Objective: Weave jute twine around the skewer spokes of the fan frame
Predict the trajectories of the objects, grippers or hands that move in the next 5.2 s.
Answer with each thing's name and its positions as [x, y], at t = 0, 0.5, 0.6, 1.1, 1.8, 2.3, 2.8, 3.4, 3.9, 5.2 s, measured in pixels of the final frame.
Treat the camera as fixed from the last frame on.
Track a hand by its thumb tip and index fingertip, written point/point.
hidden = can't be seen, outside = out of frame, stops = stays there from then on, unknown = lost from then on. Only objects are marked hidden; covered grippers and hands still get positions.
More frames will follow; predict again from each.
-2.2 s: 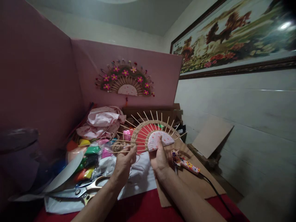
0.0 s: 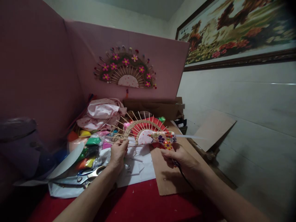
fan frame with skewer spokes: [142, 129] [144, 129] [144, 129] [144, 129] [145, 130] [145, 130] [144, 129] [144, 123] [145, 123] [152, 124]
floral hot glue gun: [164, 139] [146, 142] [144, 141] [144, 141] [170, 146] [176, 153] [181, 155] [180, 152] [179, 150] [183, 154]
jute twine strand: [124, 141] [124, 141] [125, 141] [125, 141] [125, 141] [125, 142] [125, 141] [129, 145] [130, 145] [129, 148]
left hand: [130, 140]/[126, 144] [128, 142]/[126, 145] [129, 142]/[126, 145] [129, 141]/[127, 144] [129, 142]/[126, 144] [129, 142]/[125, 145] [130, 141]/[126, 144] [124, 136]/[118, 141] [125, 136]/[119, 139] [133, 138]/[133, 137]
right hand: [162, 150]/[162, 149] [140, 149]/[143, 148] [139, 149]/[142, 149] [139, 147]/[144, 151] [171, 151]/[169, 145] [179, 157]/[175, 148] [150, 136]/[150, 134] [159, 150]/[160, 151] [184, 153]/[181, 148] [156, 131]/[157, 129]

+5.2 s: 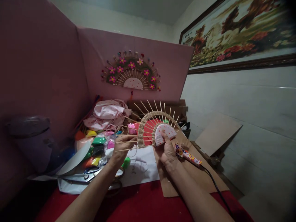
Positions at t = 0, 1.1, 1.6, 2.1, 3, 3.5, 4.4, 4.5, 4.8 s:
fan frame with skewer spokes: [157, 126] [159, 129] [153, 130] [153, 131] [152, 133] [150, 133] [155, 128] stops
jute twine strand: [134, 148] [126, 135] [129, 137] [125, 133] [126, 133] [125, 138] [133, 138] stops
left hand: [138, 139]/[138, 137] [124, 131]/[122, 132] [133, 136]/[131, 137] [125, 132]/[123, 135] [124, 133]/[124, 133] [130, 136]/[129, 136] [134, 136]/[134, 136] [135, 139]/[135, 135] [137, 142]/[137, 135]
right hand: [160, 132]/[161, 130] [162, 133]/[163, 132] [157, 135]/[158, 133] [157, 135]/[157, 133] [157, 135]/[157, 133] [154, 138]/[154, 134] [159, 133]/[160, 131] stops

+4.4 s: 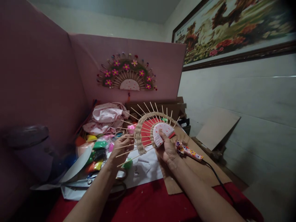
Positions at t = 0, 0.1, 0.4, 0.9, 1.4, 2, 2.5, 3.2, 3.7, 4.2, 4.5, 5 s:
left hand: [134, 137]/[134, 137] [135, 140]/[135, 136] [138, 143]/[137, 136] [135, 142]/[132, 140] [136, 141]/[136, 135] [132, 137]/[131, 136] [134, 140]/[134, 139] [135, 140]/[133, 143] [132, 140]/[131, 140] [135, 141]/[132, 143] stops

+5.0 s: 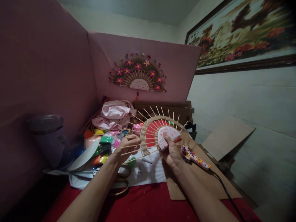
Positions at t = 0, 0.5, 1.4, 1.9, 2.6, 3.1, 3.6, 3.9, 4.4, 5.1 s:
fan frame with skewer spokes: [160, 129] [156, 133] [156, 133] [156, 132] [155, 135] [154, 136] [154, 136] [154, 138] [152, 140] [152, 141]
jute twine strand: [139, 139] [136, 130] [134, 134] [135, 132] [127, 128] [124, 127] [131, 132] [132, 133] [125, 129] [121, 127]
left hand: [142, 140]/[140, 141] [136, 137]/[136, 128] [137, 133]/[136, 135] [137, 136]/[137, 134] [124, 130]/[127, 129] [121, 127]/[123, 127] [132, 134]/[134, 133] [134, 135]/[135, 134] [124, 128]/[124, 128] [121, 127]/[121, 127]
right hand: [163, 134]/[164, 133] [161, 137]/[161, 134] [160, 137]/[161, 134] [161, 137]/[161, 134] [160, 139]/[158, 136] [161, 138]/[160, 134] [161, 141]/[157, 139] [161, 142]/[157, 140] [159, 144]/[155, 142] [159, 145]/[154, 143]

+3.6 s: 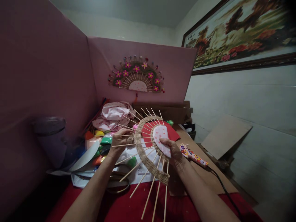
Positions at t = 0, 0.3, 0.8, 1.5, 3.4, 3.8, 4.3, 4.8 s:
fan frame with skewer spokes: [153, 136] [153, 137] [151, 139] [151, 141] [170, 124] [172, 125] [161, 132] [142, 135]
jute twine strand: [131, 132] [131, 133] [125, 129] [121, 127] [143, 147] [141, 147] hidden hidden
left hand: [132, 134]/[134, 133] [134, 135]/[135, 134] [124, 128]/[124, 129] [121, 128]/[120, 127] [151, 146]/[151, 145] [154, 144]/[158, 148] [139, 134]/[143, 136] [130, 130]/[135, 127]
right hand: [159, 140]/[156, 138] [159, 141]/[156, 139] [158, 143]/[154, 141] [158, 144]/[153, 142] [173, 130]/[171, 130] [171, 133]/[166, 133] [146, 147]/[146, 140] [150, 141]/[150, 140]

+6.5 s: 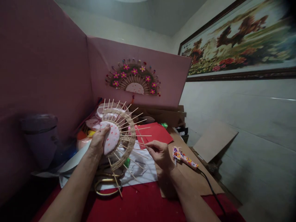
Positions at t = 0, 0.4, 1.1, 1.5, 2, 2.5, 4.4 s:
right hand: [148, 147]/[145, 147] [148, 146]/[145, 145] [143, 153]/[139, 148] [146, 149]/[142, 148] [143, 152]/[140, 152] [146, 150]/[142, 147] [140, 149]/[139, 148]

